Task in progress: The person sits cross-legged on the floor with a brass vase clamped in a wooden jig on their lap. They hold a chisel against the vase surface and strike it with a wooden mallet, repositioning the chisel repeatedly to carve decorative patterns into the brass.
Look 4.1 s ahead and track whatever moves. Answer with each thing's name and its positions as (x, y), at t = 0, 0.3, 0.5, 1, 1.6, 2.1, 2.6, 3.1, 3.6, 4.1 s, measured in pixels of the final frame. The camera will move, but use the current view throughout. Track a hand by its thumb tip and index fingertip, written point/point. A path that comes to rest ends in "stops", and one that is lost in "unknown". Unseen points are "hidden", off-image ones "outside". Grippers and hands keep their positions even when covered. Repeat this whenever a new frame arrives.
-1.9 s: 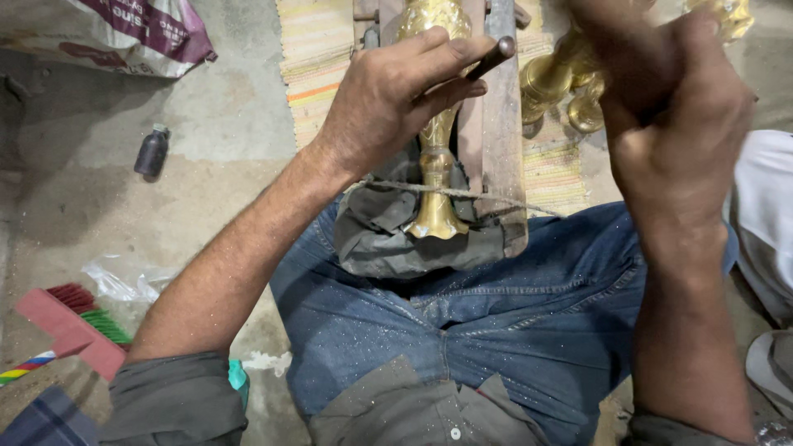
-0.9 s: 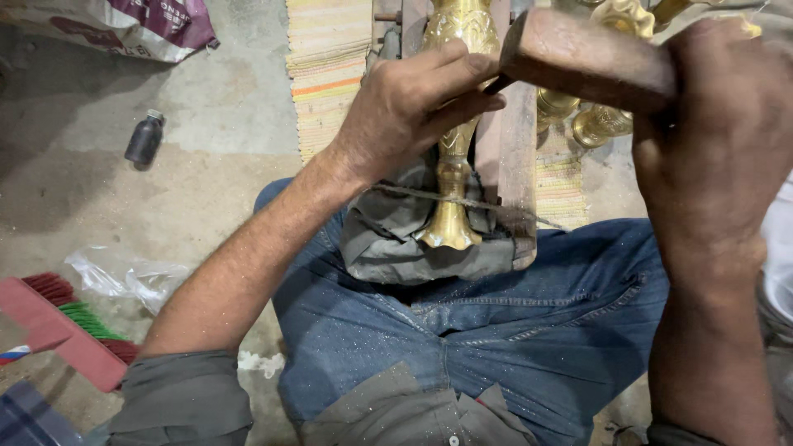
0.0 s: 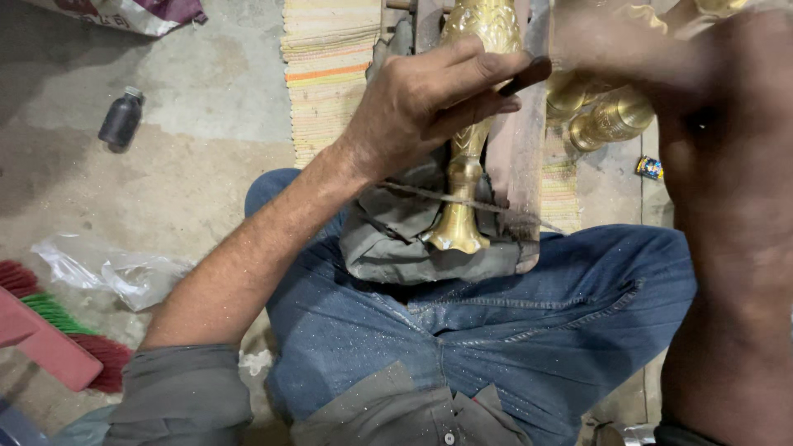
metal chisel: (515, 83) (514, 80) (510, 84) (505, 81) (494, 85) (490, 81) (490, 85) (471, 90) (401, 64) (337, 40)
wooden block mallet: (632, 56) (642, 54) (635, 47) (682, 10) (617, 42) (620, 17) outside (581, 40) (577, 50) (528, 9)
left hand: (510, 111)/(521, 63) (508, 108)/(521, 58) (508, 112)/(515, 62) (505, 114)/(511, 67) (495, 114)/(495, 66) (492, 114)/(495, 62) (488, 112)/(493, 69) (481, 119)/(481, 74) (475, 122)/(473, 86) (356, 47)/(348, 21)
right hand: (675, 101)/(704, 58) (681, 84)/(703, 72) (671, 73)/(688, 43) (661, 64)/(681, 30) (605, 50)/outside (591, 55)/outside (570, 68)/outside (548, 79)/outside (535, 84)/outside (508, 91)/outside

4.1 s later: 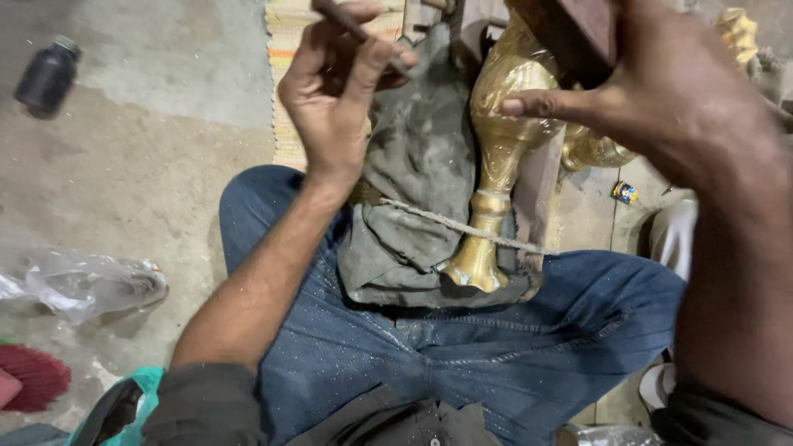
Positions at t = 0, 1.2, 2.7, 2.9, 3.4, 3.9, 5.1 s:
metal chisel: (361, 35) (571, 115) (549, 121) (554, 124) (550, 116) (550, 114) (536, 109)
wooden block mallet: (570, 35) (691, 132) (627, 124) (634, 126) (645, 114) (714, 117) (710, 97)
left hand: (383, 47)/(376, 15) (553, 137)/(585, 98) (542, 142)/(565, 103) (545, 142)/(583, 100) (536, 139)/(562, 97) (535, 140)/(564, 100) (523, 139)/(546, 101)
right hand: (535, 117)/(593, 11) (636, 154)/(668, 155) (662, 163)/(690, 163) (687, 147)/(697, 152) (678, 144)/(717, 142) (700, 161)/(729, 149) (698, 110)/(718, 87)

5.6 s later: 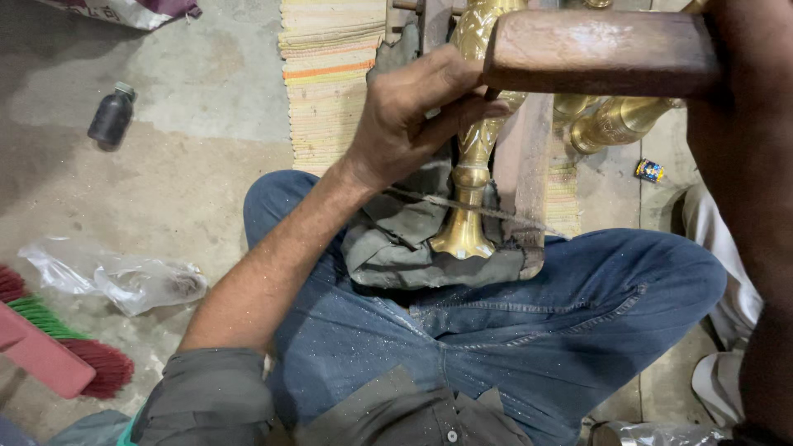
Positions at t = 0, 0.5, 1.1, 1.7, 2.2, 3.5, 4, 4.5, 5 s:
metal chisel: (492, 93) (488, 94) (481, 94) (474, 94) (464, 98) (521, 99) (514, 99) stops
wooden block mallet: (605, 53) (615, 46) (606, 42) (592, 35) (583, 30) (602, 99) (644, 81) (591, 90) (615, 76)
left hand: (496, 115)/(503, 73) (496, 117)/(499, 72) (492, 113)/(491, 69) (482, 118)/(480, 91) (475, 125)/(474, 99) (516, 133)/(524, 84) (505, 134)/(510, 95) stops
right hand: (655, 69)/(680, 5) (628, 49)/outside (621, 38)/outside (611, 32)/outside (618, 40)/(624, 7) (607, 137)/(634, 112) (615, 126)/(648, 91) (625, 137)/(649, 88) (625, 121)/(650, 85)

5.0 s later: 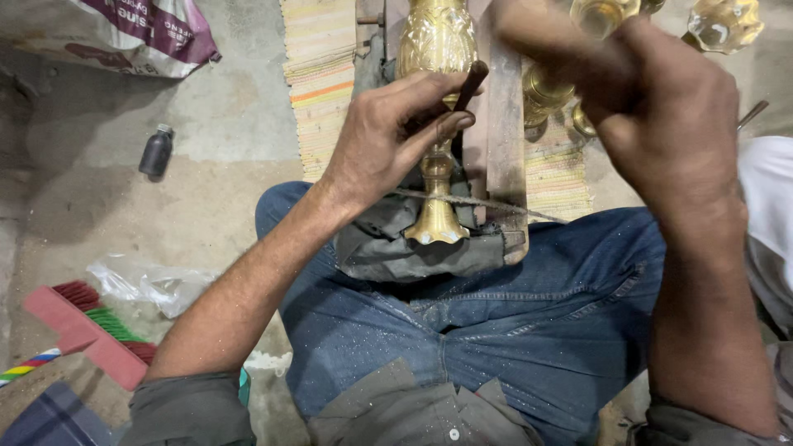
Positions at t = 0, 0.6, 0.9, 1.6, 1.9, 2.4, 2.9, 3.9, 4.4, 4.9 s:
metal chisel: (467, 90) (460, 100) (457, 93) (463, 99) (467, 95) (469, 96) (462, 98) (455, 105) (451, 106) (335, 73)
wooden block mallet: (570, 52) (542, 63) (616, 32) (550, 55) (569, 39) (598, 22) (613, 2) outside outside outside
left hand: (464, 126)/(467, 81) (453, 124)/(464, 82) (449, 122)/(453, 76) (462, 128)/(463, 87) (463, 129)/(465, 86) (465, 133)/(471, 91) (459, 134)/(460, 95) (459, 139)/(459, 97) (456, 139)/(453, 99) (344, 75)/(339, 58)
right hand: (590, 95)/(604, 55) (604, 85)/(613, 53) (590, 76)/(616, 59) (593, 69)/(596, 43) (601, 64)/(629, 37) (576, 54)/(578, 38) (623, 65)/(625, 44) (559, 36)/outside (550, 41)/outside (487, 97)/outside

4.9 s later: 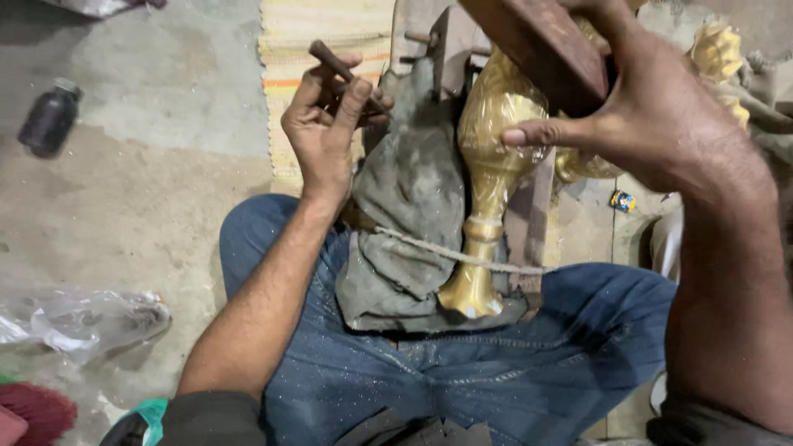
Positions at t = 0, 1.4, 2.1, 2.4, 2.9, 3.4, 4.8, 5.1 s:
metal chisel: (351, 79) (532, 150) (522, 146) (518, 150) (518, 148) (512, 147) (500, 155) (500, 154)
wooden block mallet: (543, 47) (652, 133) (658, 127) (595, 133) (623, 121) (643, 109) (607, 121) (634, 103)
engraved brass vase: (497, 167) (496, 184) stops
left hand: (364, 86)/(357, 62) (520, 185)/(527, 142) (510, 181)/(519, 136) (509, 183)/(519, 136) (506, 182)/(518, 137) (496, 180)/(510, 135) (497, 190)/(509, 147) (495, 190)/(507, 146)
right hand: (525, 150)/outside (621, 169)/(656, 151) (625, 162)/(660, 142) (623, 174)/(656, 145) (627, 164)/(665, 149) (628, 147)/(676, 107) (640, 125)/(650, 101) (643, 131)/(660, 103)

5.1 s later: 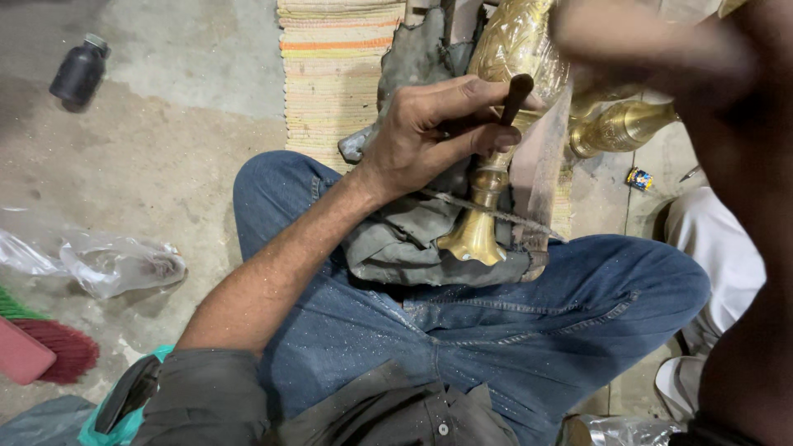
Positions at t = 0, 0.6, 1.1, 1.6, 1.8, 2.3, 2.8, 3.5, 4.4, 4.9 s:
metal chisel: (511, 107) (508, 115) (529, 69) (576, 89) (574, 84) (562, 91) (571, 85) (562, 83) (549, 81) (536, 88)
wooden block mallet: (650, 52) (634, 72) (658, 50) (653, 89) (667, 86) (640, 96) (684, 93) (729, 96) (731, 79) (638, 72)
left hand: (504, 144)/(518, 98) (501, 148)/(512, 104) (525, 106)/(537, 58) (558, 115)/(586, 70) (556, 112)/(587, 65) (556, 113)/(582, 67) (554, 114)/(584, 70) (546, 114)/(573, 74) (537, 114)/(554, 71) (532, 116)/(547, 68)
right hand: (659, 83)/(678, 51) (649, 73)/(673, 65) (633, 97)/(676, 83) (651, 138)/(681, 126) (680, 132)/(711, 124) (666, 133)/(696, 126) (677, 110)/(725, 111) (683, 132)/(711, 121) (705, 117)/(750, 65) (690, 95)/(726, 60)

